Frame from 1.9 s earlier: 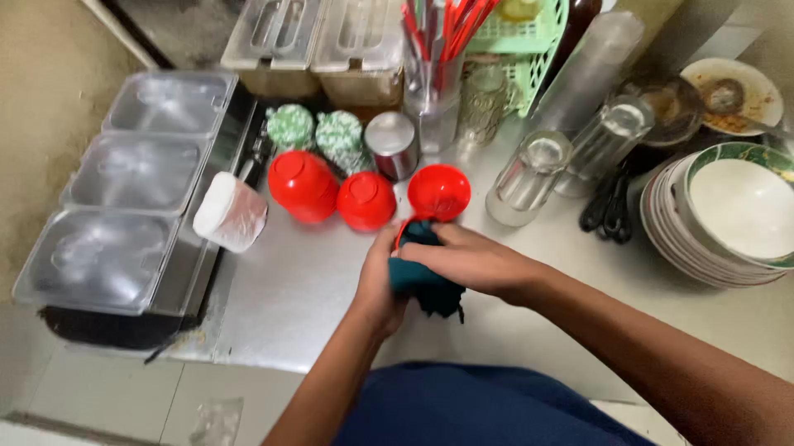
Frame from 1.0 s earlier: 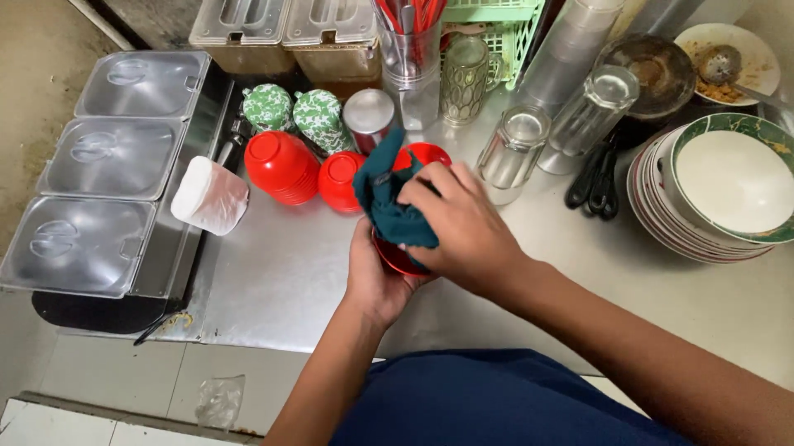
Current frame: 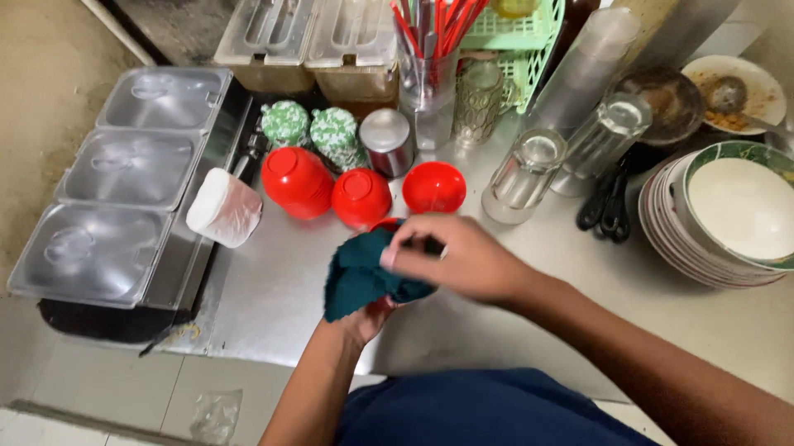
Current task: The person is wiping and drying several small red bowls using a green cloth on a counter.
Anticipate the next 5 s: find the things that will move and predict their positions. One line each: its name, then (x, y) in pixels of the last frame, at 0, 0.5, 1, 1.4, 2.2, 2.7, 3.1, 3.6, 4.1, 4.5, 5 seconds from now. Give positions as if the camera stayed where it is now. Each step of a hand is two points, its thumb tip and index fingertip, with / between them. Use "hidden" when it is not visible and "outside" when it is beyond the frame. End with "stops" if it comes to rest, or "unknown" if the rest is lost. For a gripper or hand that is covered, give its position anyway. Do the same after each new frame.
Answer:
small red bowl: (395, 254) (408, 257) (398, 263) (398, 266) (403, 267) (402, 277) (396, 271) (398, 265) (386, 258) (390, 254) (396, 257)
dark green cloth: (372, 270) (410, 271) (406, 265) (406, 277) (411, 281) (415, 273) (402, 281) (404, 281) (401, 249) (393, 254) (420, 244)
left hand: (388, 239)/(403, 234) (377, 223)/(423, 236) (373, 226)/(405, 231) (372, 226)/(412, 236) (381, 227)/(417, 236) (384, 233)/(422, 243) (374, 230)/(413, 239) (379, 226)/(414, 233) (366, 214)/(405, 224) (369, 217)/(405, 228) (378, 217)/(403, 230)
right hand: (394, 269)/(395, 254) (412, 282)/(412, 238) (405, 286)/(411, 223) (407, 290)/(392, 243) (412, 289)/(389, 257) (410, 254)/(411, 257) (400, 289)/(392, 251) (403, 290)/(389, 256) (404, 234)/(403, 242) (399, 277)/(382, 240) (420, 226)/(401, 245)

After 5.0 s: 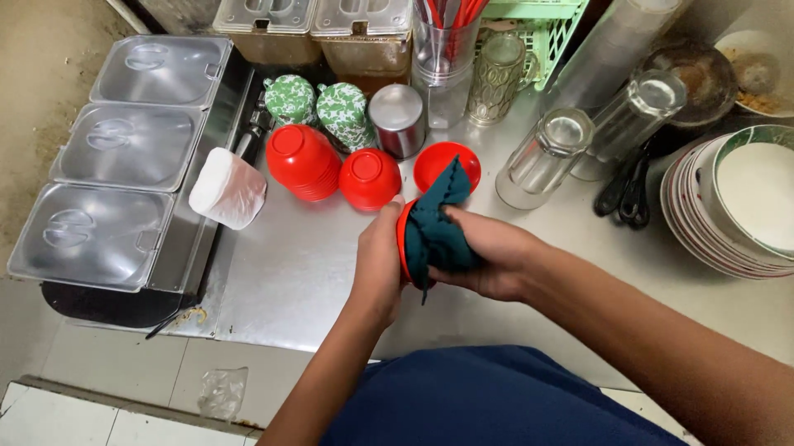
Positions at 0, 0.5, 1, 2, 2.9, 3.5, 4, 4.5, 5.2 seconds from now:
small red bowl: (414, 243) (416, 254) (416, 247) (415, 251) (418, 239) (425, 226) (420, 255) (423, 246) (439, 253)
dark green cloth: (439, 229) (425, 259) (432, 239) (421, 241) (499, 198) (512, 204) (483, 203) (456, 210) (477, 210)
left hand: (394, 201)/(421, 214) (396, 210)/(427, 228) (391, 200)/(431, 216) (389, 212)/(434, 221) (376, 212)/(415, 206) (411, 229)/(410, 212) (397, 213)/(441, 229) (410, 221)/(436, 219) (432, 233)/(454, 243)
right hand: (439, 210)/(418, 230) (416, 269)/(415, 240) (432, 233)/(440, 214) (433, 261)/(425, 216) (525, 176)/(493, 177) (536, 182)/(505, 182) (513, 176)/(467, 172) (453, 219)/(455, 177) (464, 218)/(472, 183)

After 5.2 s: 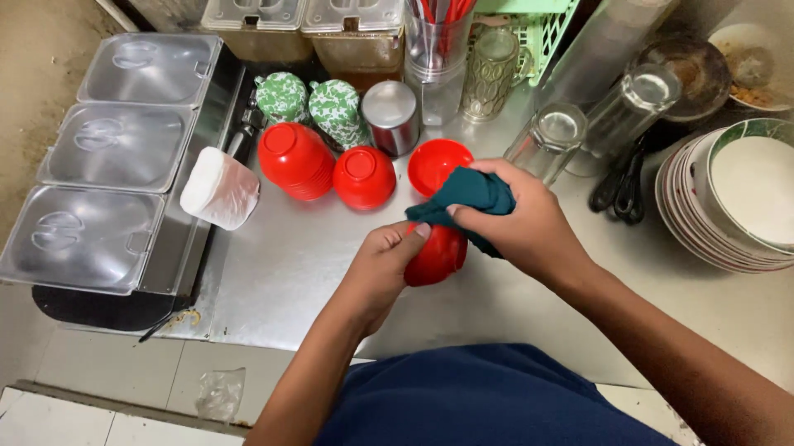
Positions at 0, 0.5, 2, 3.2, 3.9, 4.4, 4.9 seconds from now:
small red bowl: (432, 248) (421, 237) (399, 244) (408, 236) (431, 236) (446, 220) (434, 234)
dark green cloth: (469, 204) (459, 209) (459, 240) (475, 238) (504, 230) (485, 217) (468, 235)
left hand: (425, 228)/(447, 237) (414, 217)/(434, 227) (394, 191)/(416, 222) (376, 185)/(406, 192) (388, 193)/(425, 200) (402, 198)/(446, 206) (413, 201)/(443, 212)
right hand: (455, 212)/(464, 177) (444, 215)/(446, 188) (441, 227)/(446, 222) (453, 216)/(451, 230) (498, 181)/(461, 186) (467, 178)/(434, 187) (434, 223)/(451, 199)

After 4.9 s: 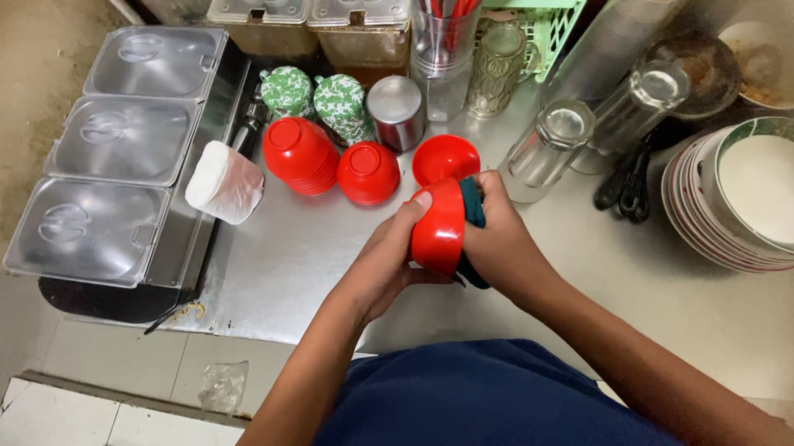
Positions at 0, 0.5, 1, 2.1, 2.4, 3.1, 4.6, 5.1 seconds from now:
small red bowl: (438, 227) (432, 233) (423, 234) (423, 231) (414, 223) (413, 232) (420, 234) (420, 231)
dark green cloth: (473, 229) (468, 252) (458, 240) (462, 225) (481, 224) (474, 229) (470, 230) (454, 232)
left hand: (418, 193)/(448, 205) (446, 208)/(450, 200) (435, 196)/(446, 201) (438, 218)/(435, 197) (380, 202)/(405, 194) (412, 222)/(408, 195) (431, 268)/(419, 259) (434, 271)/(420, 259)
right hand: (439, 216)/(456, 193) (464, 202)/(442, 219) (435, 246)/(435, 248) (451, 240)/(449, 202) (468, 206)/(463, 205) (458, 209)/(453, 212) (450, 218)/(453, 210) (433, 242)/(439, 215)

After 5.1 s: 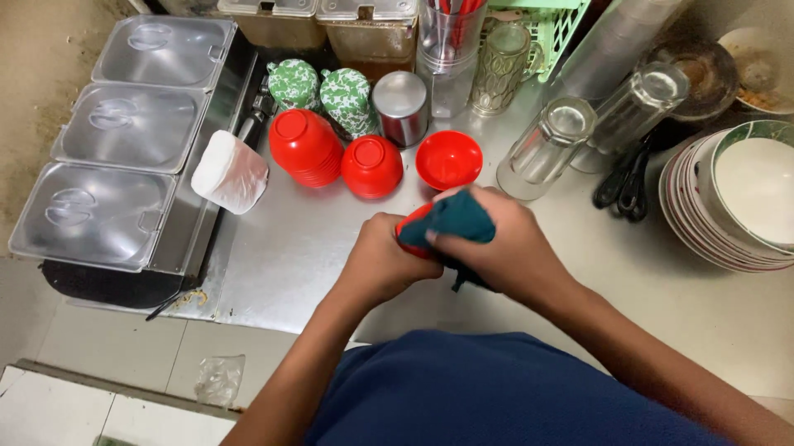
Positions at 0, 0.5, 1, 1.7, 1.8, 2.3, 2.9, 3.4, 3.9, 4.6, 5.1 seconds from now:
small red bowl: (422, 230) (423, 229) (429, 222) (434, 221) (434, 219) (437, 223) (429, 204) (431, 192) (422, 189) (416, 197) (418, 188)
dark green cloth: (455, 230) (454, 229) (484, 217) (483, 207) (482, 205) (492, 208) (489, 196) (499, 183) (489, 184) (484, 206) (491, 230)
left hand: (436, 269)/(422, 257) (437, 267)/(433, 256) (449, 246)/(443, 236) (451, 241)/(456, 201) (450, 236)/(456, 202) (450, 239)/(454, 201) (441, 215)/(444, 174) (444, 200)/(448, 161) (427, 170)/(431, 150) (444, 191)/(435, 170) (437, 176)/(437, 167)
right hand: (435, 240)/(441, 214) (433, 237)/(438, 209) (465, 197)/(458, 195) (457, 212)/(459, 189) (458, 204)/(458, 185) (466, 207)/(460, 192) (461, 195)/(461, 180) (471, 165)/(469, 163) (469, 171)/(472, 161) (460, 203)/(477, 196) (460, 212)/(460, 223)

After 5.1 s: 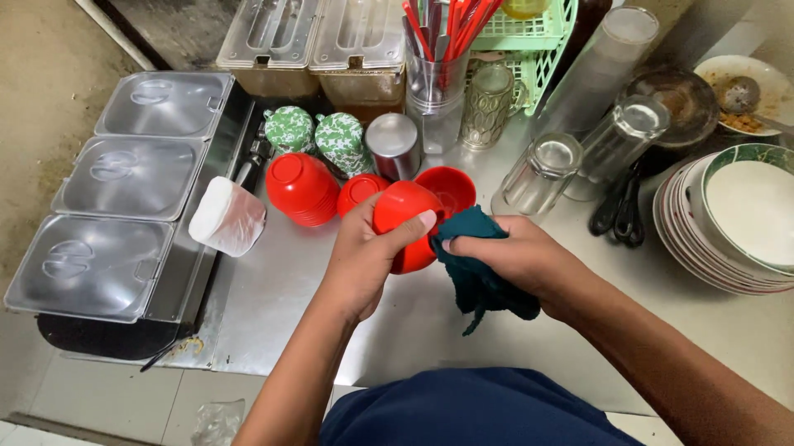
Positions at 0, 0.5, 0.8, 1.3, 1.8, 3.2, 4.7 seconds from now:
small red bowl: (408, 227) (414, 238) (418, 249) (416, 243) (419, 235) (412, 262) (429, 279)
dark green cloth: (481, 264) (476, 249) (476, 247) (485, 261) (486, 276) (448, 252) (455, 226)
left hand: (426, 215)/(426, 205) (419, 216)/(433, 213) (421, 218)/(430, 219) (426, 227)/(436, 225) (425, 223)/(437, 225) (407, 234)/(420, 236) (376, 208)/(434, 236)
right hand: (450, 247)/(451, 258) (454, 261)/(467, 233) (451, 259)/(465, 232) (460, 248)/(464, 247) (455, 254)/(455, 262) (440, 270)/(454, 205) (450, 222)/(442, 210)

